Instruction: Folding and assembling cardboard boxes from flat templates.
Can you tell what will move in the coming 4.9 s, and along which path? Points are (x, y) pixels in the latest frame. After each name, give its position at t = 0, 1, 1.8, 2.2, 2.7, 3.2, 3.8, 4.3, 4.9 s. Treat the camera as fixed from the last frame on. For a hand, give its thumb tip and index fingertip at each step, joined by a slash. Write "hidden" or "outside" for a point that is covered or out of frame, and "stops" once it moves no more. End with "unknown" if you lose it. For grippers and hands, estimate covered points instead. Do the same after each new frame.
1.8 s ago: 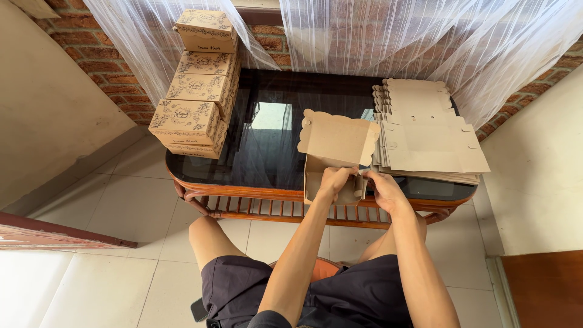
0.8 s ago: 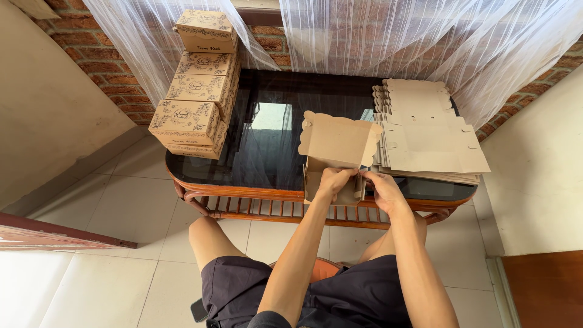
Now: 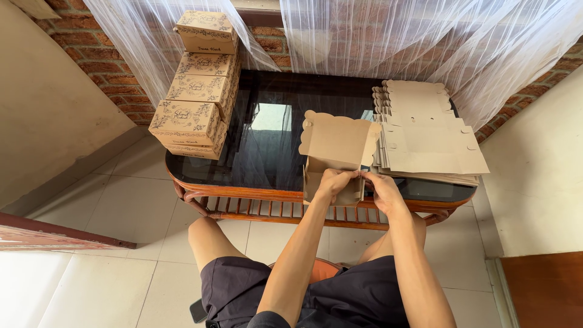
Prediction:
left hand: (359, 174)/(355, 176) (357, 176)/(355, 180) (308, 164)/(302, 163) (312, 170)/(310, 171) stops
right hand: (358, 170)/(357, 173) (359, 170)/(358, 170) (358, 171)/(360, 168) (332, 161)/(336, 168) (310, 166)/(312, 171) (308, 168)/(308, 175) (307, 165)/(310, 172) stops

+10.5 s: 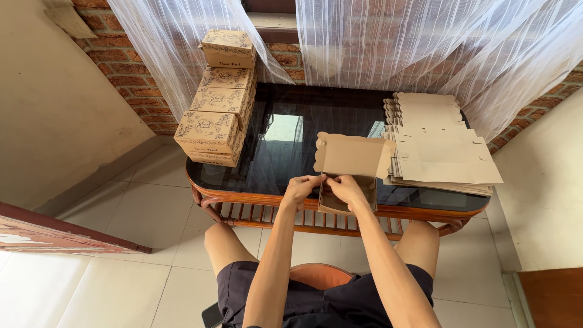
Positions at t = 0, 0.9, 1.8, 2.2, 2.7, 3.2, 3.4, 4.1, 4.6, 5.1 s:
left hand: (325, 176)/(322, 181) (328, 175)/(323, 179) (321, 151)/(315, 147) (321, 147)/(311, 143) (323, 142)/(319, 138) (322, 146)/(318, 140) (316, 144)/(314, 139) (310, 137)/(317, 133) (320, 144)/(319, 138) (325, 141)/(321, 133)
right hand: (328, 180)/(329, 188) (327, 182)/(328, 187) (326, 181)/(327, 181) (378, 156)/(382, 152) (365, 150)/(370, 138) (317, 139)/(322, 136) (335, 132)/(341, 121) (388, 137)/(383, 131) (377, 148)/(376, 138) (371, 149)/(376, 141)

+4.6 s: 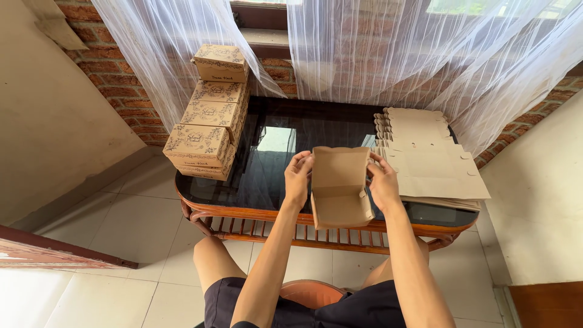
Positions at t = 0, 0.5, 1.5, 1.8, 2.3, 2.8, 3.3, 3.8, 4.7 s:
brown cardboard box with scalloped lid: (340, 187) (339, 190) (343, 191) (343, 191) (344, 199) (346, 198) stops
left hand: (311, 160)/(310, 153) (316, 157)/(312, 149) (323, 160)/(319, 149) (325, 162)/(318, 146) (313, 167)/(325, 163) (335, 167)/(328, 158) (337, 165)/(320, 161) (333, 164)/(315, 160) (366, 166)/(366, 165)
right hand: (368, 164)/(367, 154) (361, 165)/(367, 157) (371, 163)/(376, 151) (376, 164)/(380, 152) (373, 168)/(368, 167) (357, 167)/(360, 161) (345, 166)/(346, 165) (378, 167)/(379, 168) (374, 168)/(376, 168)

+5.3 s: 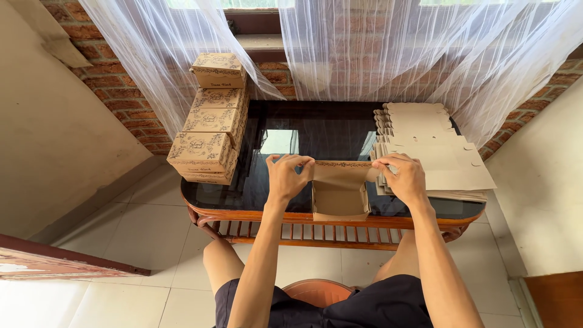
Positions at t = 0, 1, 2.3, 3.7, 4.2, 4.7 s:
left hand: (311, 161)/(312, 161) (301, 159)/(312, 163) (314, 162)/(316, 158) (313, 178)/(314, 177) stops
right hand: (375, 163)/(375, 164) (361, 150)/(366, 151) (316, 159)/(318, 160) (313, 154)/(315, 149) (389, 168)/(381, 162) (370, 173)/(366, 169)

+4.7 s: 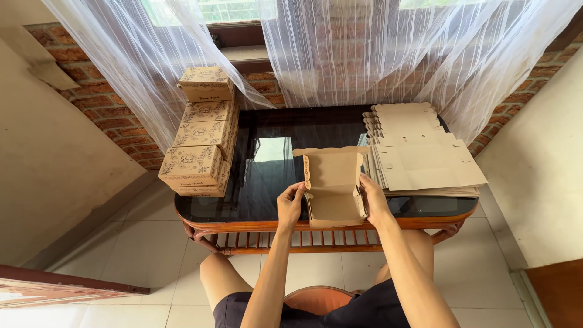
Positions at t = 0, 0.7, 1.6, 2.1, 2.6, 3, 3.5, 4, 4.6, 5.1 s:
brown cardboard box with scalloped lid: (333, 187) (330, 186) (323, 192) (324, 192) (326, 190) (322, 191) (316, 191) (313, 192) (315, 192) (316, 188)
left hand: (304, 184)/(305, 181) (356, 181)/(356, 176) (345, 173)/(348, 179) (336, 162)/(341, 168) (314, 153)/(318, 142) (301, 175)/(284, 161) (287, 174)/(287, 168) (284, 168)/(288, 169) (284, 167)/(289, 169) (284, 165)/(285, 164)
right hand: (361, 175)/(358, 172) (352, 179)/(350, 176) (345, 185)/(342, 187) (345, 185)/(344, 186) (346, 186)/(344, 186) (345, 185)/(343, 184) (305, 155)/(303, 151) (291, 159)/(283, 156) (296, 156)/(293, 160) (298, 161)/(294, 155)

